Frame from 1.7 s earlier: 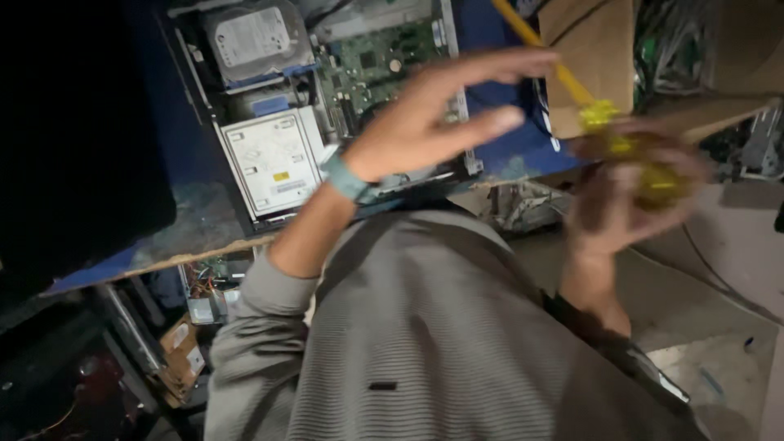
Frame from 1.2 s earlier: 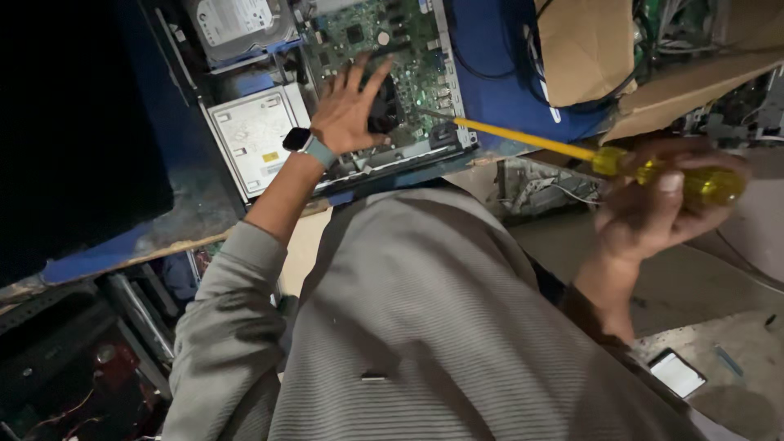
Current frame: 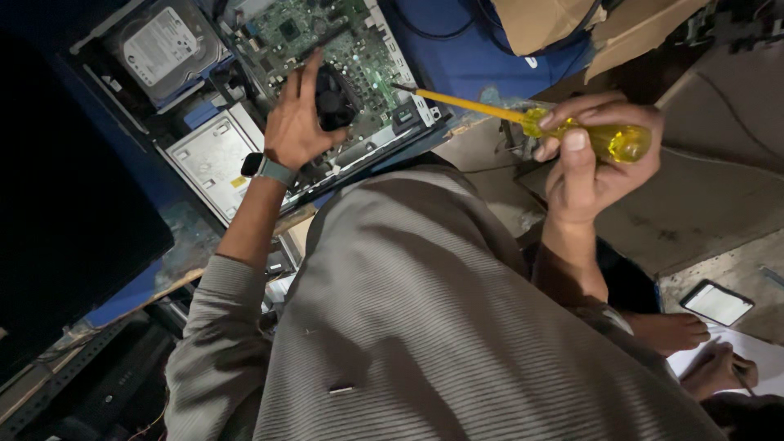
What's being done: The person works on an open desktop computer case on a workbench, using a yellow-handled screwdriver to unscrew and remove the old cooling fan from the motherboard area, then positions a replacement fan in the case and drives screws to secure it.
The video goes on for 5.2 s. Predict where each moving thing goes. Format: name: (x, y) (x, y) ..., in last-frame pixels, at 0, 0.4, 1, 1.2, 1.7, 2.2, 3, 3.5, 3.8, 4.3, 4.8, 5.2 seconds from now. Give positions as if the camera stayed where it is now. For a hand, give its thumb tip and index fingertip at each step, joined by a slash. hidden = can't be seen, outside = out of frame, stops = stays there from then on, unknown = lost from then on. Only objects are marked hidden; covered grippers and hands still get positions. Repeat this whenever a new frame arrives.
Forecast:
yellow-handled screwdriver: (524, 119) (503, 125) (472, 124) (447, 118) (412, 117) (403, 92) (433, 112) (426, 123) (405, 131) (361, 138) (337, 137) (301, 156)
black cooling fan: (331, 99) (330, 101) (322, 98) (322, 98) (326, 86) (299, 82) (314, 93) (318, 97) (319, 99) (312, 98) stops
left hand: (342, 134)/(315, 47) (344, 135)/(312, 55) (338, 142)/(343, 114) (369, 140)/(355, 110) (383, 108)/(388, 99) (345, 120)/(339, 99) (333, 132)/(295, 52) (326, 136)/(303, 62) (327, 134)/(304, 61) (321, 134)/(297, 61) stops
right hand: (579, 133)/(598, 116) (551, 139)/(569, 126) (525, 123)/(544, 110) (498, 112)/(519, 101) (454, 107)/(480, 90) (445, 78)/(470, 58) (482, 106)/(510, 91) (472, 116)/(497, 102) (445, 128)/(469, 111) (385, 136)/(412, 111) (358, 124)/(379, 96) (351, 162)/(329, 139)

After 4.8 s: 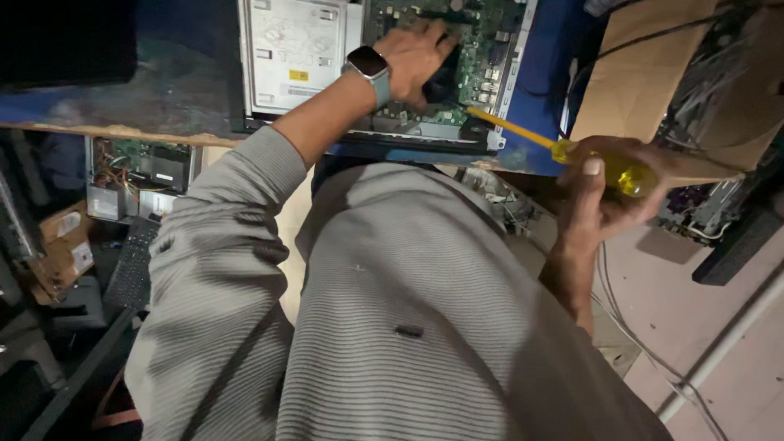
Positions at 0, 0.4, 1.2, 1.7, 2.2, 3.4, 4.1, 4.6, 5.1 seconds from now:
yellow-handled screwdriver: (551, 146) (531, 143) (505, 146) (503, 150) (500, 147) stops
right hand: (596, 153)/(633, 146) (584, 179)/(607, 156) (554, 167)/(577, 146) (550, 170)/(574, 152) (568, 175)/(581, 137) (563, 169)/(574, 134) stops

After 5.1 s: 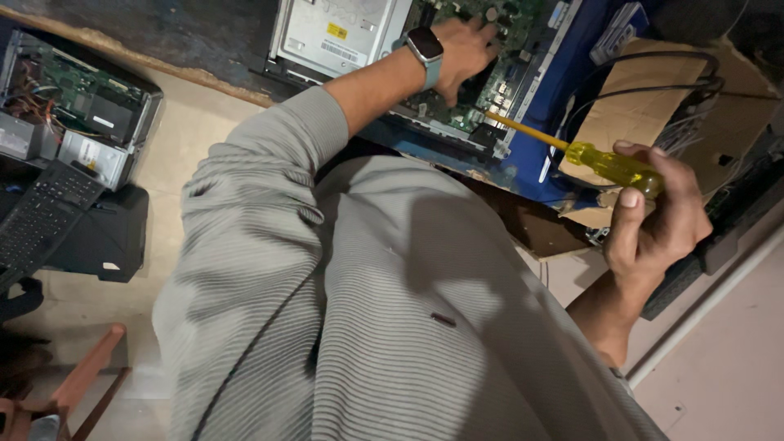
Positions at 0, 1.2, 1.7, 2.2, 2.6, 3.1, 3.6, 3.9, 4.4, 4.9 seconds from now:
yellow-handled screwdriver: (566, 147) (572, 146) (572, 147) (576, 139) (585, 144) (592, 143) (599, 130) (587, 134) (577, 133) (569, 135)
black cooling fan: (474, 77) (475, 75) (477, 73) (476, 73) (476, 73) (475, 72) (477, 65) stops
left hand: (445, 99)/(489, 44) (446, 100)/(493, 39) (446, 97)/(493, 38) (445, 95)/(496, 31) (448, 98)/(498, 34) (449, 95)/(505, 33) (528, 120)/(572, 52) (590, 168)/(603, 137) (590, 166)/(593, 128) (576, 162)/(587, 132)
right hand: (636, 181)/(653, 150) (641, 179)/(660, 150) (642, 179)/(663, 149) (647, 173)/(667, 141) (649, 168)/(670, 146) (671, 178)/(682, 163) (672, 160)/(694, 137) (637, 156)/(672, 131) (632, 171)/(658, 145) (614, 164)/(639, 145)

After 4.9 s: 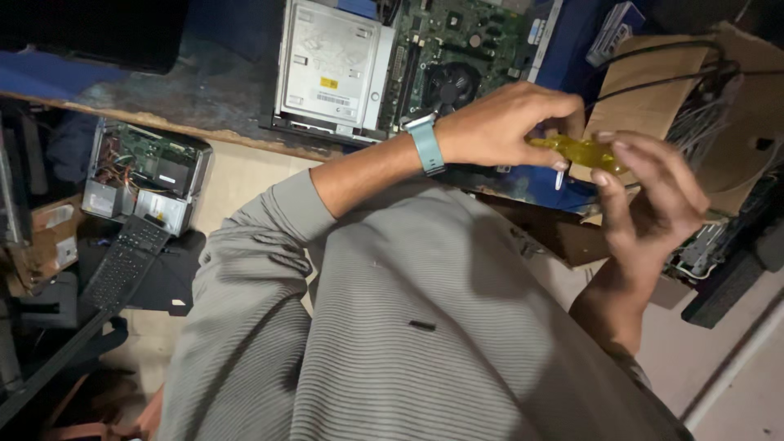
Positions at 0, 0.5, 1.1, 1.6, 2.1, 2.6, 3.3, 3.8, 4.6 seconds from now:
yellow-handled screwdriver: (543, 143) (550, 147) (551, 141) (550, 142) (618, 180) (544, 175) (554, 148) (578, 117) (543, 113)
black cooling fan: (450, 89) (450, 89) (450, 89) (450, 89) (450, 89) (466, 85) (474, 72) (462, 43) (462, 43)
left hand: (560, 169)/(567, 138) (552, 173)/(572, 143) (566, 159)/(583, 135) (516, 75)/(529, 62) (437, 64)/(447, 37) (452, 72)/(440, 63) (466, 73)/(466, 48) (444, 114)/(445, 99) (449, 129)/(446, 119)
right hand: (587, 166)/(609, 145) (577, 158)/(633, 137) (592, 174)/(621, 143) (562, 169)/(590, 137) (676, 214)/(706, 195) (578, 208)/(612, 191) (591, 179)/(636, 160) (627, 144)/(680, 122) (577, 140)/(622, 113)

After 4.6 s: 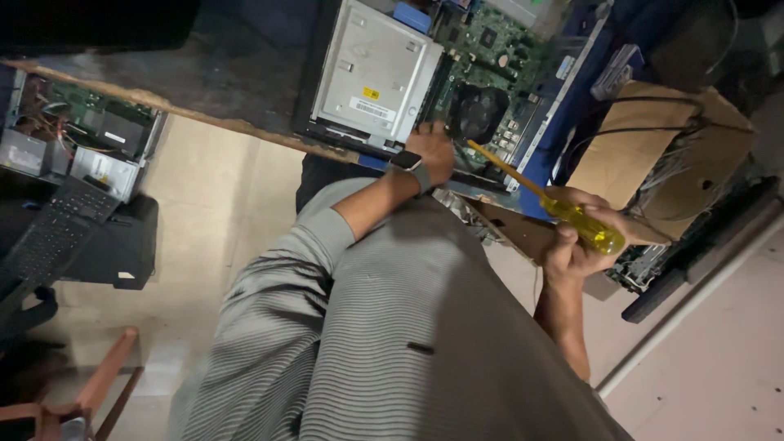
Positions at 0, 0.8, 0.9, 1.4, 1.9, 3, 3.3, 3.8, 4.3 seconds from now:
yellow-handled screwdriver: (541, 196) (539, 195) (538, 196) (539, 194) (537, 194) (541, 196) (578, 212) (552, 227) (544, 212)
left hand: (442, 155)/(438, 144) (443, 153)/(435, 142) (442, 158)/(435, 141) (464, 179)/(459, 139) (462, 178)/(459, 140) (451, 167)/(449, 137) (462, 113)/(468, 92) (456, 103)/(461, 97) (456, 116)/(457, 105)
right hand: (565, 225)/(597, 209) (558, 226)/(589, 204) (558, 227)/(585, 205) (559, 224)/(591, 206) (559, 223)/(585, 206) (564, 223)/(594, 208) (616, 246)/(645, 232) (583, 257)/(612, 244) (566, 244)/(597, 229)

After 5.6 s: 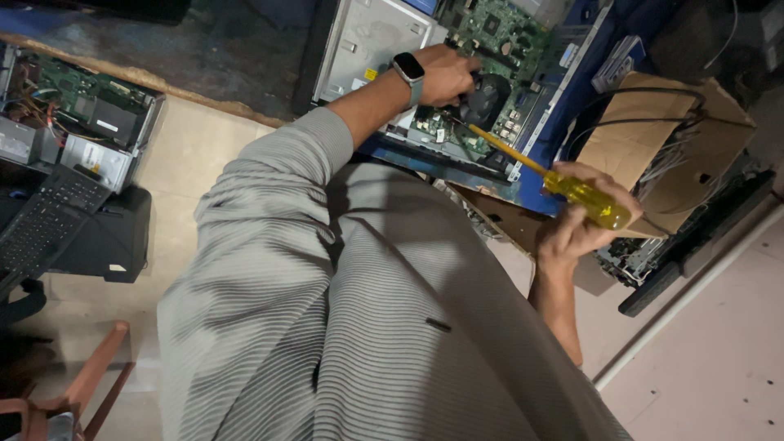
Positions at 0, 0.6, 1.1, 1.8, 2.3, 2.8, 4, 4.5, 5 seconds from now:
yellow-handled screwdriver: (543, 174) (543, 163) (521, 170) (481, 167) (475, 181) (482, 184) (491, 190) (504, 168) (527, 138)
black cooling fan: (485, 100) (485, 101) (466, 104) (438, 96) stops
left hand: (453, 105)/(457, 92) (452, 103)/(465, 93) (434, 103)/(464, 93) (479, 185)/(494, 152) (465, 191)/(482, 162) (472, 185)/(487, 166) (479, 190)/(486, 173) (482, 187)/(496, 165) (498, 162)/(512, 145)
right hand: (586, 210)/(596, 183) (598, 212)/(628, 192) (570, 218)/(582, 198) (504, 206)/(517, 193) (499, 221)/(503, 205) (494, 215)/(505, 202) (488, 213)/(510, 188) (500, 216)/(521, 189) (521, 191)/(546, 166)

